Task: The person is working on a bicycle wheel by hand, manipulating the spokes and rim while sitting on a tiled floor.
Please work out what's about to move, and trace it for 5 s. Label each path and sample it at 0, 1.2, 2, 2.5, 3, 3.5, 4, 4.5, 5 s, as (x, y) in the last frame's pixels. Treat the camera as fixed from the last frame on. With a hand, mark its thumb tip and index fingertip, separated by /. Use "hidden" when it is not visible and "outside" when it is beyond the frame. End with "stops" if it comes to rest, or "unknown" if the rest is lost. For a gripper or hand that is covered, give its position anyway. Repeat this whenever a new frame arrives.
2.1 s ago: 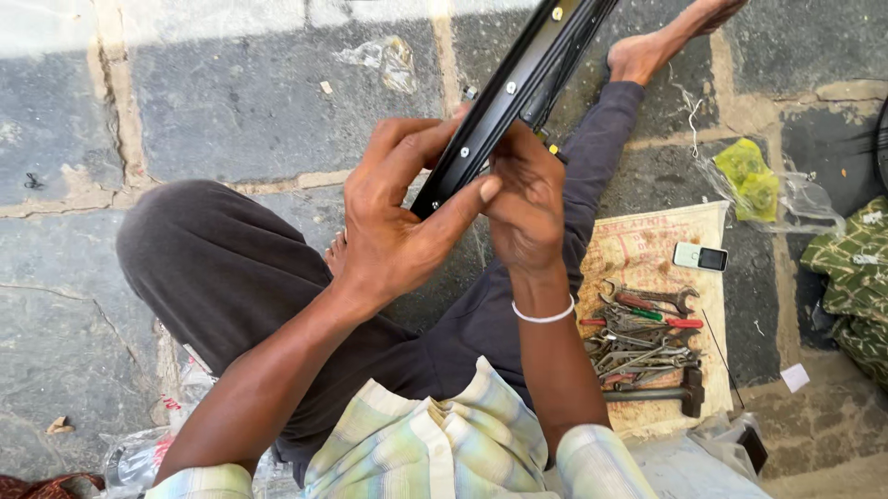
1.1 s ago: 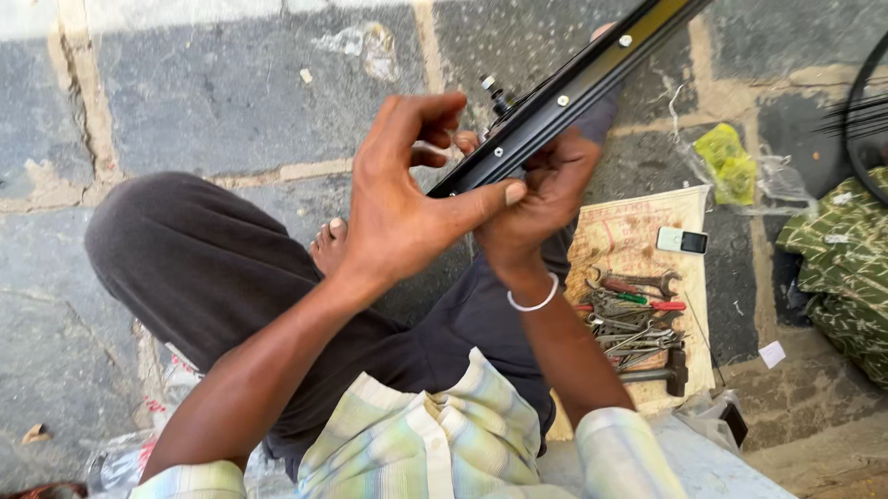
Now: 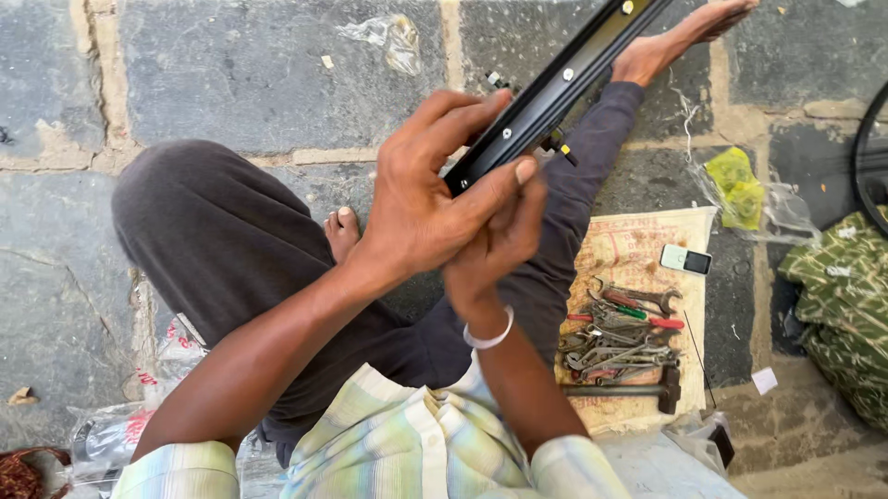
black spoked bicycle wheel: (552, 94) (548, 98) (544, 91) (549, 97) (547, 101) (559, 92) (544, 85) (538, 69) (526, 78)
left hand: (516, 169)/(490, 104) (521, 163)/(479, 108) (518, 157)/(481, 98) (516, 170)/(474, 150) (513, 171)/(483, 115) (510, 174)/(483, 128) (528, 153)/(516, 62) (504, 163)/(493, 114) (507, 158)/(470, 110)
right hand: (491, 169)/(518, 144) (482, 129)/(526, 125) (490, 149)/(525, 131) (526, 152)/(503, 82) (519, 165)/(534, 117) (487, 158)/(497, 104) (519, 154)/(510, 144) (505, 167)/(514, 115) (495, 143)/(506, 123)

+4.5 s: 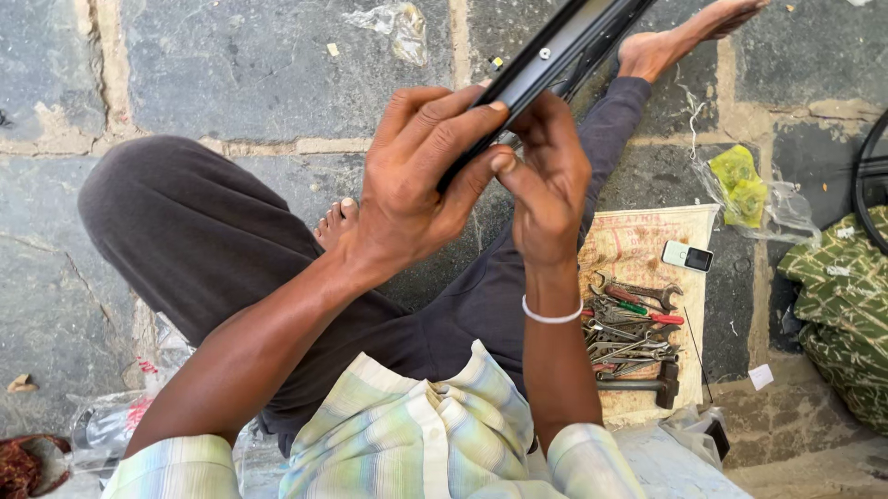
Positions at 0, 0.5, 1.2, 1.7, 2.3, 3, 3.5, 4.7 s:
black spoked bicycle wheel: (544, 67) (532, 75) (564, 82) (564, 82) (584, 90) (589, 95) (577, 90) (578, 90)
left hand: (508, 159)/(499, 110) (511, 155)/(475, 106) (519, 176)/(496, 98) (526, 168)/(501, 120) (537, 170)/(515, 113) (546, 185)/(538, 125) (531, 171)/(517, 108) (525, 165)/(485, 88)
right hand: (508, 165)/(518, 113) (499, 139)/(510, 120) (516, 153)/(534, 96) (532, 155)/(539, 139) (526, 149)/(560, 133) (505, 184)/(550, 151) (491, 187)/(532, 161) (496, 149)/(521, 133)

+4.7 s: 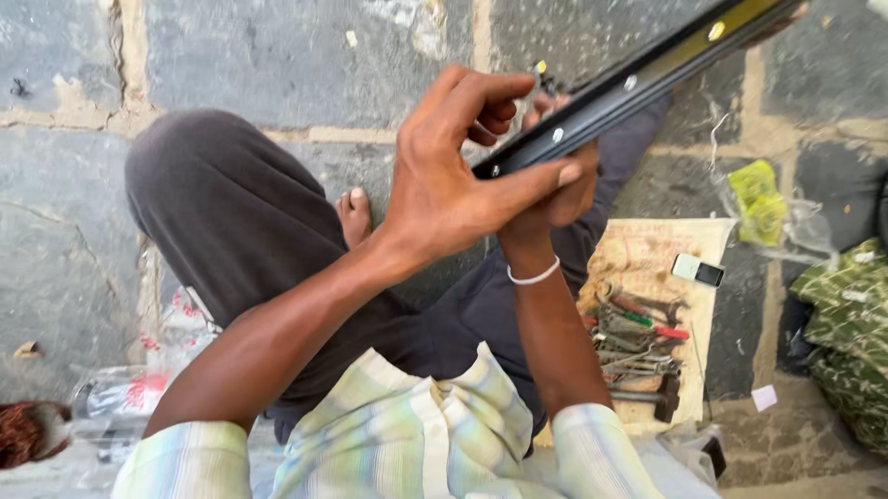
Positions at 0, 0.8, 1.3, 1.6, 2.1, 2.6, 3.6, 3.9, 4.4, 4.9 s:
black spoked bicycle wheel: (622, 91) (617, 92) (620, 89) (601, 98) (582, 102) (588, 105) (603, 104) (585, 104) (554, 83) (567, 81)
left hand: (561, 166)/(527, 83) (560, 177)/(557, 110) (565, 169)/(553, 83) (561, 173)/(530, 124) (558, 162)/(523, 103) (564, 169)/(535, 113) (557, 176)/(539, 113) (554, 163)/(573, 68) (538, 151)/(511, 90) (539, 155)/(506, 101)
right hand: (526, 146)/(554, 132) (522, 183)/(562, 160) (553, 134)/(575, 94) (541, 131)/(560, 85) (536, 141)/(571, 135) (556, 174)/(532, 109) (539, 148)/(564, 102) (550, 164)/(547, 153) (546, 137)/(543, 82) (569, 127)/(558, 108)

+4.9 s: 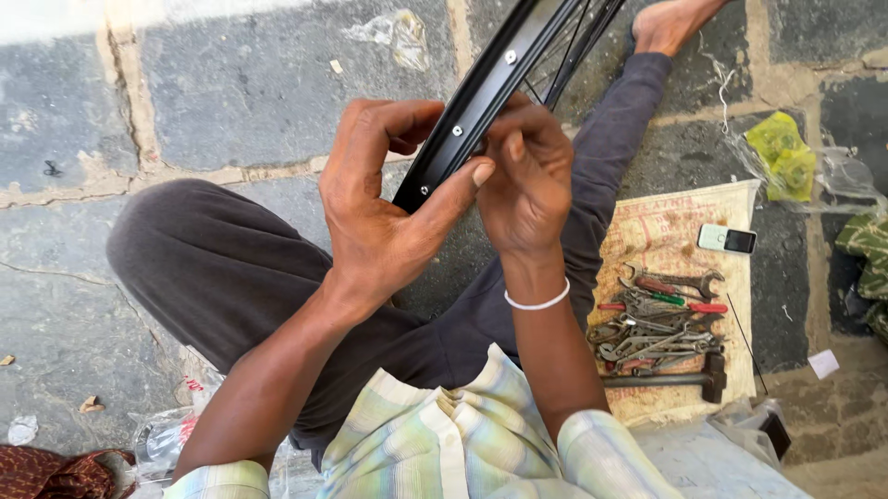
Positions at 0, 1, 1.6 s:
right hand: (515, 127)/(502, 110) (491, 152)/(465, 111) (469, 141)/(517, 121)

